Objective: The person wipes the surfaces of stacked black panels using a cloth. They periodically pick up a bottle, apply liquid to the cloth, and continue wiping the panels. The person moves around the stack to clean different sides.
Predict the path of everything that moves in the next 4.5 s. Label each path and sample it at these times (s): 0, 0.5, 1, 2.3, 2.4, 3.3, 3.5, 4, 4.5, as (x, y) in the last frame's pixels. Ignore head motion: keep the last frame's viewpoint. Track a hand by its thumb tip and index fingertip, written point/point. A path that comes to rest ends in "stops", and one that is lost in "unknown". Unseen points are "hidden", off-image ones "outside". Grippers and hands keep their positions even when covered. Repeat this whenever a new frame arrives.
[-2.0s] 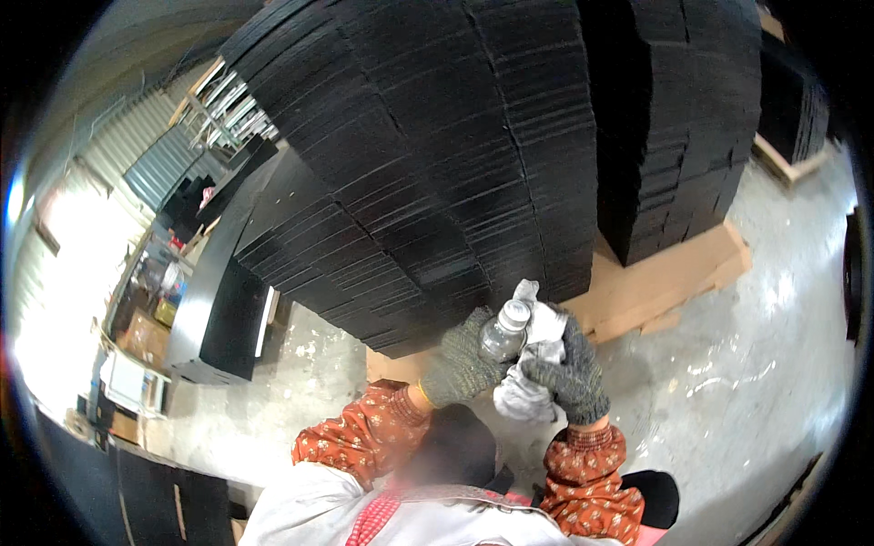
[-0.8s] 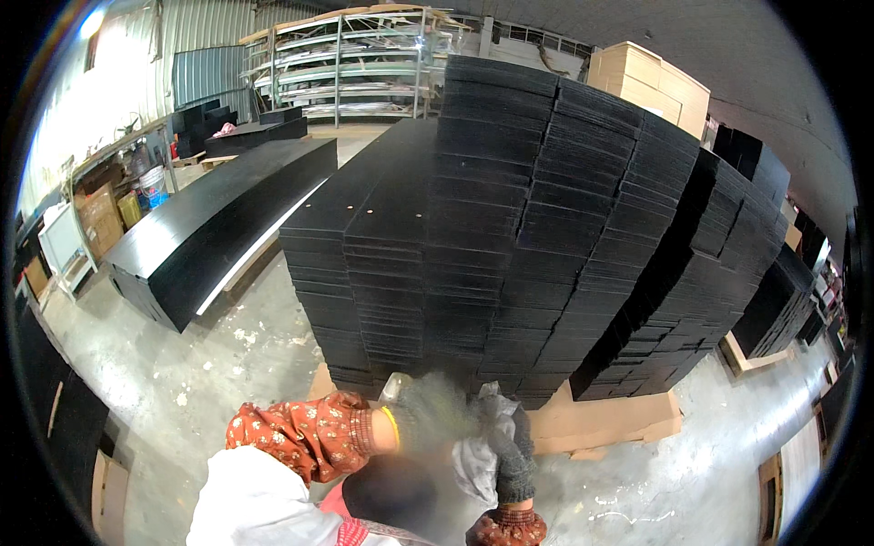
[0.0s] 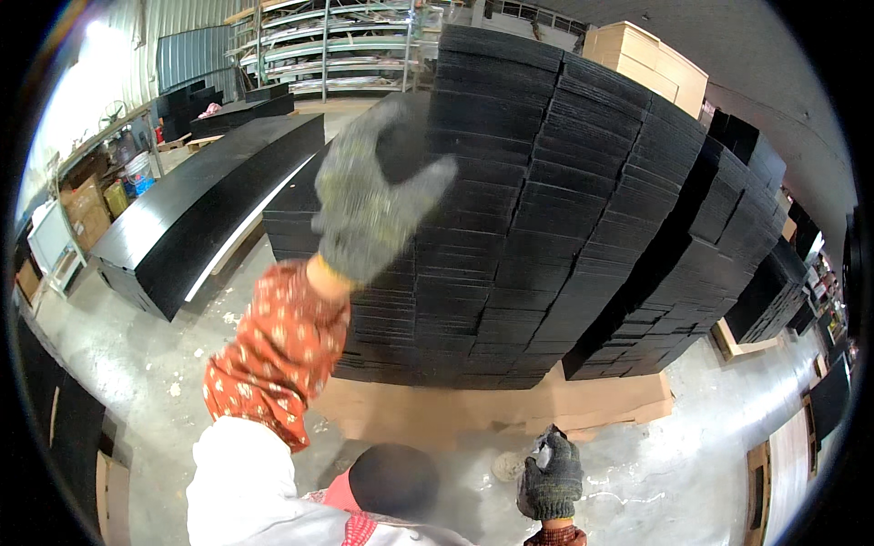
clear plastic bottle with white cap: (513, 465) (510, 468) (508, 465) (508, 456) (505, 466) (475, 391) (455, 369) (468, 358) (346, 295)
grey-white wiping cloth: (541, 461) (537, 461) (534, 463) (541, 454) (541, 436) (505, 443) (497, 441) (506, 392) (505, 141)
left hand: (449, 179)/(409, 129) (439, 138)/(413, 104) (438, 133)/(404, 100) (415, 264)/(412, 227) (442, 391)/(457, 337) (437, 396)/(478, 355) (473, 404)/(501, 371) (467, 401)/(470, 342) (364, 340)/(344, 267)
right hand: (531, 460)/(550, 436) (531, 460)/(550, 432) (528, 459)/(546, 433) (531, 451)/(554, 426) (531, 435)/(557, 409) (524, 423)/(518, 402) (513, 426)/(509, 405) (519, 383)/(538, 347) (509, 207)/(490, 161)

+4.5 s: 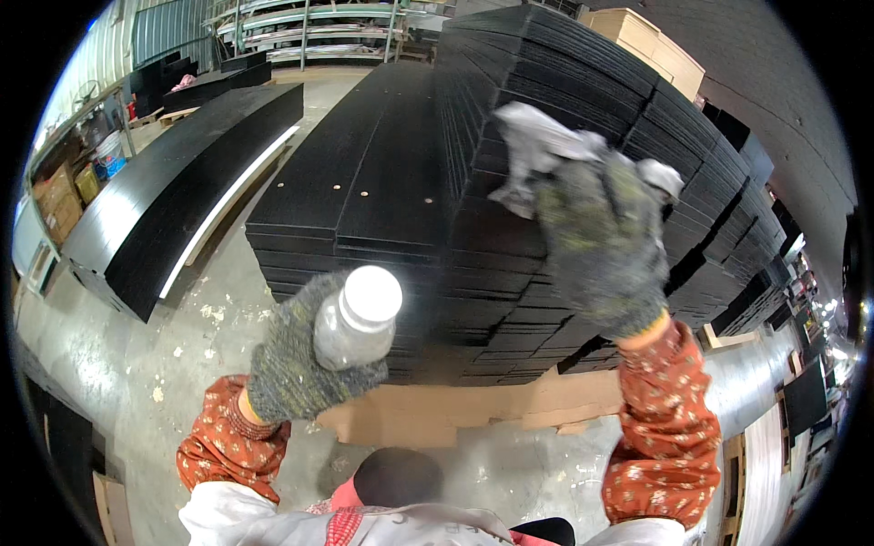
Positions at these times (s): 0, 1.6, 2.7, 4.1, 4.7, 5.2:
clear plastic bottle with white cap: (355, 322) (402, 333) (405, 326) (430, 366) (427, 367) (408, 351)
grey-white wiping cloth: (553, 153) (606, 163) (545, 144) (506, 398) (491, 426) (563, 230)
left hand: (379, 372)/(350, 289) (416, 385)/(399, 302) (417, 385)/(398, 300) (401, 388)/(420, 325) (442, 392)/(470, 352) (416, 383)/(404, 325)
right hand: (546, 227)/(537, 176) (622, 232)/(586, 181) (558, 230)/(534, 179) (517, 393)/(496, 373) (498, 424)/(489, 386) (533, 289)/(567, 247)

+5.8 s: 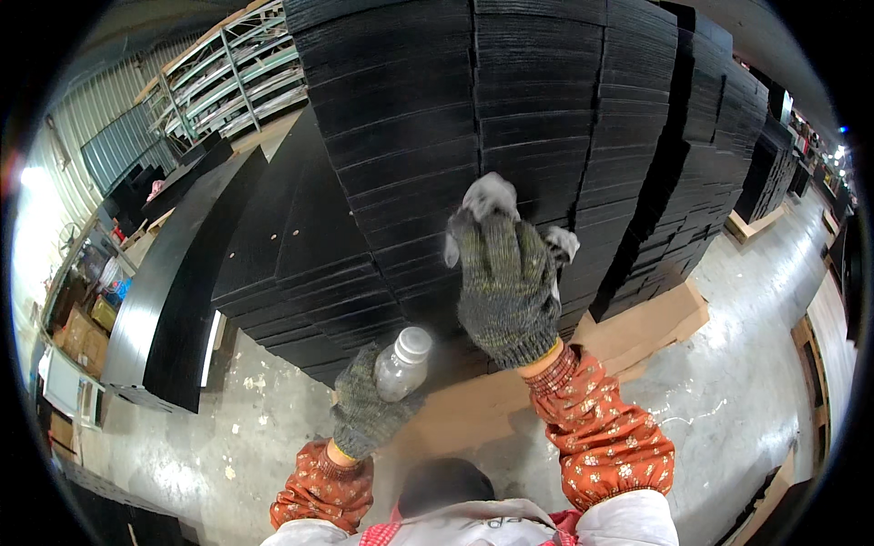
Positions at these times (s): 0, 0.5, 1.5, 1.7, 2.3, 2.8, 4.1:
clear plastic bottle with white cap: (402, 366) (397, 373) (423, 368) (438, 377) (426, 374) (430, 382) (463, 426)
grey-white wiping cloth: (492, 207) (464, 190) (525, 382) (519, 397) (502, 430) (510, 216) (491, 152)
left hand: (431, 397)/(387, 345) (426, 404)/(384, 351) (411, 396)/(405, 330) (420, 398)/(430, 333) (452, 391)/(467, 345) (464, 409)/(429, 361) (490, 439)/(470, 408)
right hand: (474, 272)/(470, 221) (472, 257)/(472, 207) (540, 372)/(511, 349) (529, 373)/(499, 356) (518, 398)/(512, 373) (508, 255)/(515, 215) (459, 228)/(467, 182)

